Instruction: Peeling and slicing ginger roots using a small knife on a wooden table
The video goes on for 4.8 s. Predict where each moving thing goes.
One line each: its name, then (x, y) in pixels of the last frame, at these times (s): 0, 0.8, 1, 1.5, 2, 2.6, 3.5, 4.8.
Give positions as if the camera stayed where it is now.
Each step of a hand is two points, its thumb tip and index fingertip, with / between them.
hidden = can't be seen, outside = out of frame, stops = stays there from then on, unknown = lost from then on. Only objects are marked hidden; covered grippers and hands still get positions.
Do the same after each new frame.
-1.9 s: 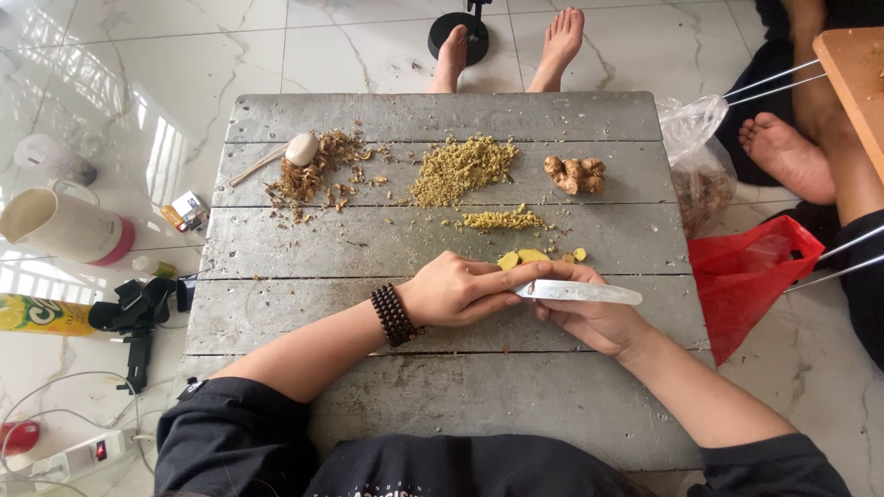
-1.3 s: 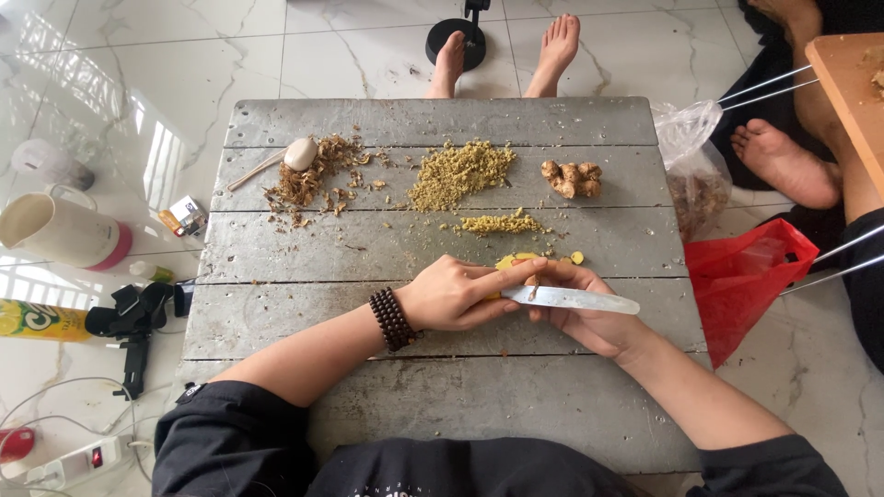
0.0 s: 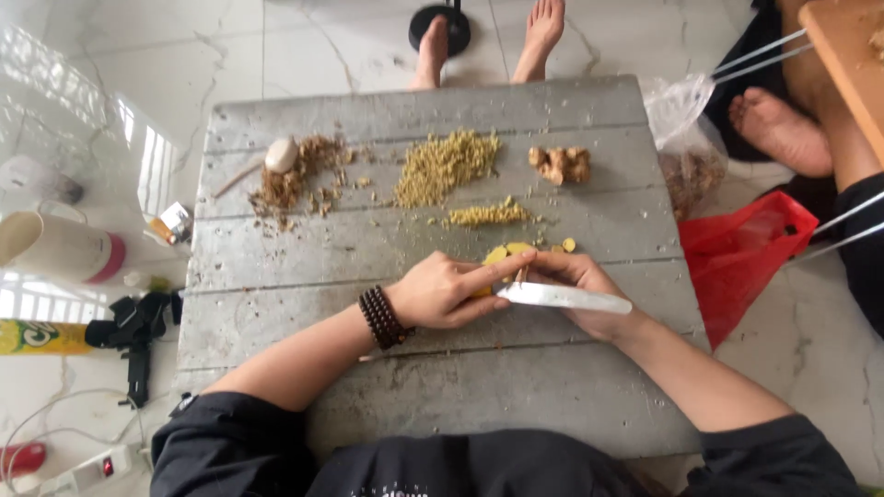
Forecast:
flat yellow ginger piece: (522, 276) (521, 284) (522, 285) (520, 286) (523, 307) (524, 296) hidden hidden
right hand: (531, 279)/(518, 261) (532, 287)/(518, 274) (533, 284)/(521, 274) (535, 287)/(521, 276) (532, 300)/(515, 275) (530, 293)/(505, 266) (526, 302)/(510, 281) (523, 309)/(512, 296)

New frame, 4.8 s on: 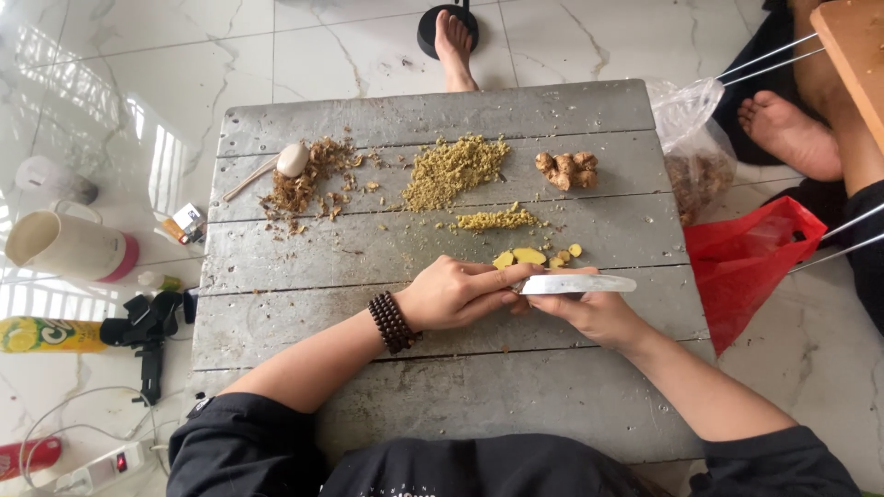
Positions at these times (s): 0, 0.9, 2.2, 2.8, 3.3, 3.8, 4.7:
small knife with yellow handle: (544, 284) (389, 121) (532, 288) (532, 283) (525, 257) (391, 185) (348, 141)
flat yellow ginger piece: hidden (535, 276) (522, 273) (522, 271) (513, 280) (526, 257) (532, 261)
left hand: (506, 298)/(534, 265) (386, 164)/(373, 106) (498, 302)/(523, 251) (496, 297)/(523, 253) (486, 274)/(510, 238) (405, 184)/(383, 139) (384, 184)/(348, 134)
right hand: (530, 304)/(519, 292) (547, 269)/(529, 259) (545, 288)/(533, 260) (543, 291)/(537, 257) (538, 286)/(527, 261) (535, 265)/(527, 240) (538, 265)/(523, 251)

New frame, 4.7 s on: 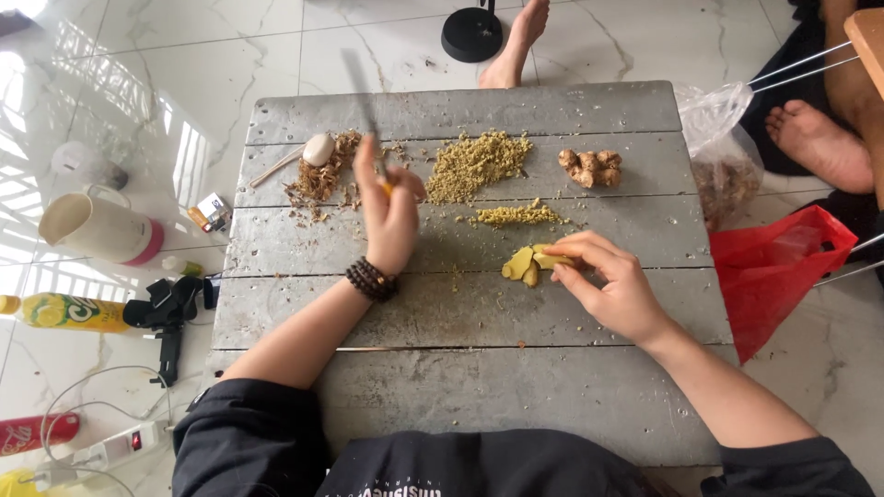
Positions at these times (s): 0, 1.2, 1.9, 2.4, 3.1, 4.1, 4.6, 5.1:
small knife with yellow handle: (373, 135) (513, 229) (517, 230) (525, 276) (548, 285) (550, 279) (549, 269) (552, 288)
flat yellow ginger piece: (554, 260) (562, 235) (550, 245) stops
small ginger piece with brown skin: hidden hidden hidden (566, 266) (541, 263) stops
left hand: (406, 180)/(373, 129) (482, 248)/(498, 198) (486, 248)/(499, 201) (500, 279)/(517, 232) (520, 295)/(539, 236) (519, 291)/(545, 244) (517, 284)/(544, 236) (520, 299)/(543, 242)
right hand: (558, 265)/(544, 250) (579, 246)/(581, 231) (555, 272)/(555, 254) (566, 272)/(559, 262) (562, 278)/(554, 242) (559, 285)/(562, 255) (557, 278)/(556, 252) (564, 276)/(560, 251)

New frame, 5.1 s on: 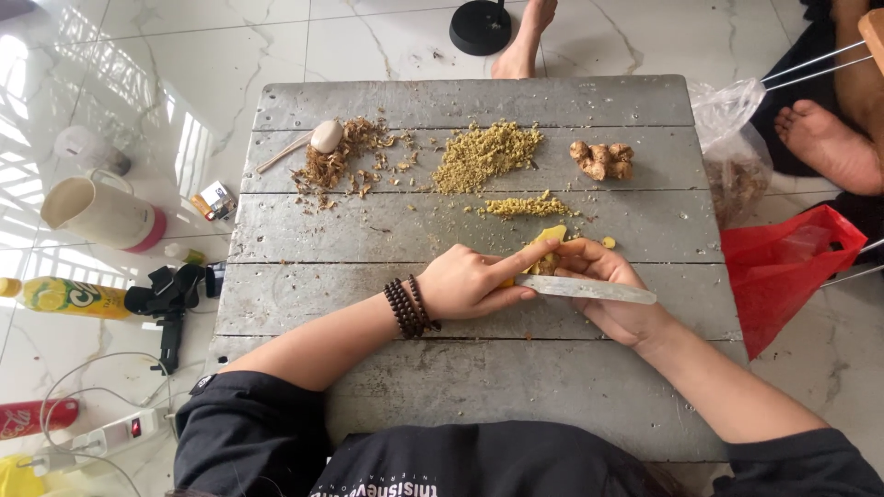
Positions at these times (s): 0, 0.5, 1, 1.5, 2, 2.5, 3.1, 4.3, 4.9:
small knife with yellow handle: (558, 286) (564, 275) (556, 289) (556, 282) (562, 262) (557, 283) (550, 291) (558, 278) (548, 248)
small ginger piece with brown skin: (546, 265) (551, 261) (545, 264) (546, 262) (543, 265) (541, 269) (540, 272) (539, 268) (537, 286)
left hand: (526, 297)/(550, 240) (526, 286)/(553, 245) (525, 298)/(546, 235) (524, 295)/(549, 238) (525, 283)/(551, 240) (519, 292)/(549, 247) (516, 297)/(553, 251) (517, 288)/(551, 252) (504, 259)/(530, 236)
right hand: (569, 276)/(565, 250) (565, 279)/(562, 250) (565, 273)/(558, 247) (567, 272)/(557, 248) (563, 279)/(554, 247) (562, 289)/(551, 256) (563, 284)/(549, 256) (558, 287)/(548, 257) (554, 295)/(539, 272)

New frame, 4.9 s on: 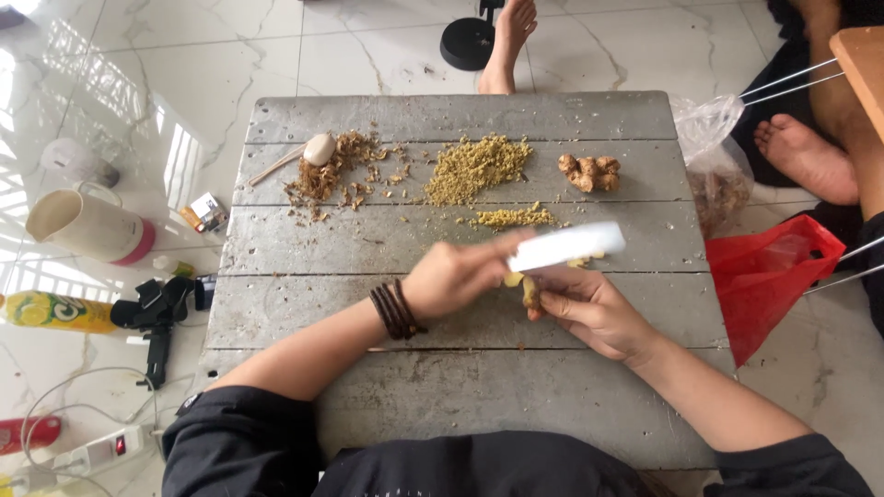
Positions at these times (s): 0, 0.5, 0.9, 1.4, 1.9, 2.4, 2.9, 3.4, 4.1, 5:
small knife with yellow handle: (540, 253) (382, 132) (380, 157) (534, 267) (544, 298) (543, 301) (541, 302) (542, 302) (547, 300) (380, 131)
left hand: (497, 264)/(522, 241) (392, 158)/(357, 119) (394, 161)/(352, 123) (501, 285)/(515, 225) (507, 306)/(537, 258) (508, 309)/(536, 258) (507, 309)/(537, 261) (507, 308)/(537, 268) (511, 306)/(532, 274) (388, 151)/(377, 135)
right hand: (547, 300)/(531, 277) (552, 293)/(533, 268) (555, 285)/(540, 258) (560, 280)/(548, 253) (559, 276)/(550, 243) (556, 275)/(549, 245) (556, 277)/(547, 252) (556, 279)/(547, 254) (555, 280)/(549, 257) (549, 277)/(546, 256)

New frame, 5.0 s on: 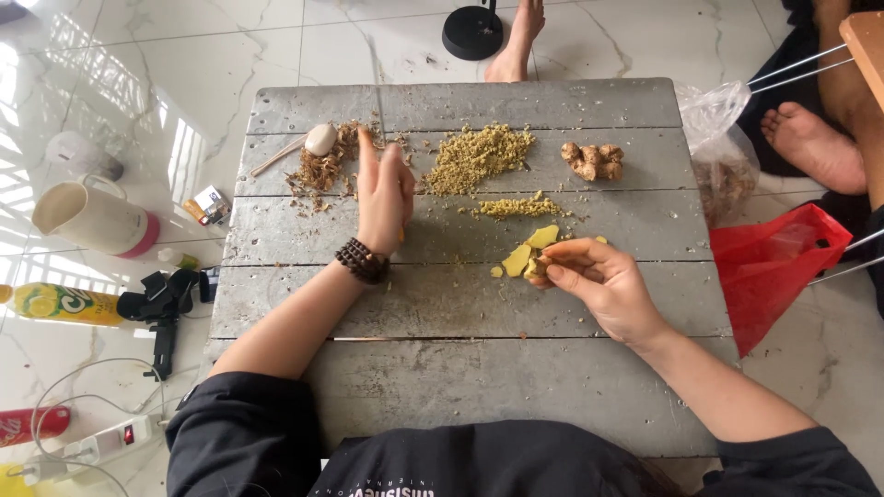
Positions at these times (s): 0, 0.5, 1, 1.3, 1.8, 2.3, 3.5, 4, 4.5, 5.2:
small knife with yellow handle: (381, 121) (359, 157) (548, 274) (549, 273) (547, 285) (547, 289) (558, 285) (551, 278) (550, 280) (552, 268)
left hand: (389, 142)/(378, 126) (388, 149)/(381, 136) (521, 291)/(539, 235) (520, 287)/(539, 246) (515, 298)/(535, 243) (520, 300)/(542, 242) (522, 295)/(551, 253) (523, 296)/(540, 243) (520, 295)/(536, 245) (520, 288)/(542, 240)

